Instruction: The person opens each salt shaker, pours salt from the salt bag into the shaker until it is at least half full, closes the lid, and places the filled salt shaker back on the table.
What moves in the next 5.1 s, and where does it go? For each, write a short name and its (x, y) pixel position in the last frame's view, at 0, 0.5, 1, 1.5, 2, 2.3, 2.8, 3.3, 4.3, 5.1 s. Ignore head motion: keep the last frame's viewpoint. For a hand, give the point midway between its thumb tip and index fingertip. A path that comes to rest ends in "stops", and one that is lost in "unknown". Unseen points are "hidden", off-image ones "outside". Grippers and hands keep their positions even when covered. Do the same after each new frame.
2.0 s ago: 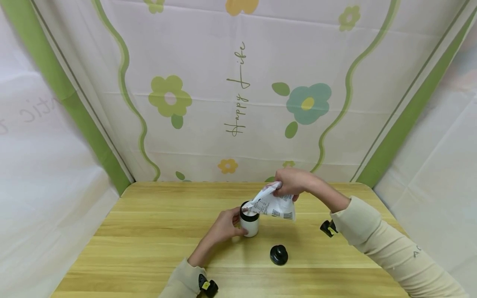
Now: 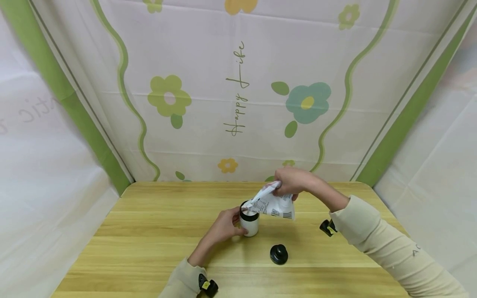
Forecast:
white salt bag: (274, 204) (274, 205) (278, 210) (280, 212) (288, 209) (291, 210) (292, 213) (297, 216) stops
right hand: (278, 198) (279, 199) (284, 207) (286, 212) (293, 207) (295, 208) (298, 211) (302, 220) (307, 218) (314, 211)

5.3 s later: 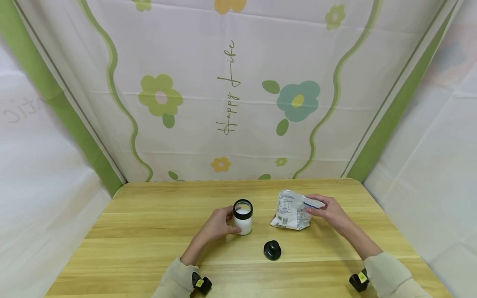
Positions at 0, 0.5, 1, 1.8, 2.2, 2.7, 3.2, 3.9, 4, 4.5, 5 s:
right hand: (306, 205) (309, 203) (316, 200) (326, 203) (323, 211) (310, 220) (298, 228) (285, 240) (283, 241) (275, 251) (272, 253)

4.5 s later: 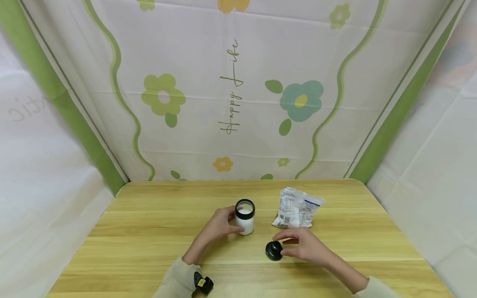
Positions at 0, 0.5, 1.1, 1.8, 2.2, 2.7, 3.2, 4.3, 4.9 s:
black shaker lid: (274, 251) (274, 251) (274, 251) (274, 252) (272, 249) (269, 243) (268, 238) (266, 230) (264, 227)
right hand: (277, 250) (274, 252) (274, 254) (273, 253) (272, 251) (270, 245) (269, 239) (266, 231) (265, 228)

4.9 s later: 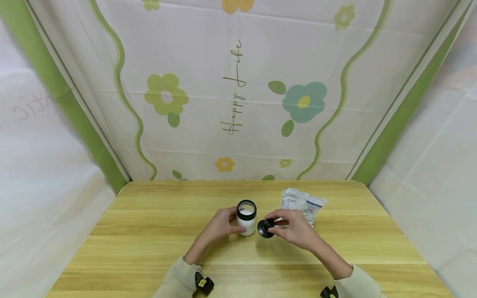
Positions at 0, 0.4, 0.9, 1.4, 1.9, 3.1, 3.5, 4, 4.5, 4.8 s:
black shaker lid: (265, 228) (263, 224) (261, 221) (259, 218) (257, 214) (252, 208) (249, 207) stops
right hand: (266, 228) (263, 225) (262, 221) (260, 217) (258, 213) (252, 206) (249, 206) (247, 205) stops

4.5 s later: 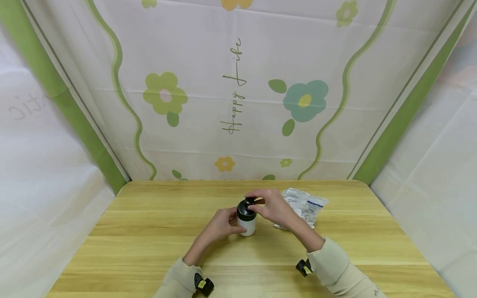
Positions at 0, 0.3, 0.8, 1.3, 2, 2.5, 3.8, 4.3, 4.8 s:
left hand: (248, 224) (248, 223) (248, 224) (248, 223) (247, 223) (248, 223) (239, 216) (230, 212) unknown
right hand: (245, 205) (245, 204) (244, 204) (244, 204) (244, 204) (245, 205) (255, 199) (263, 195) unknown

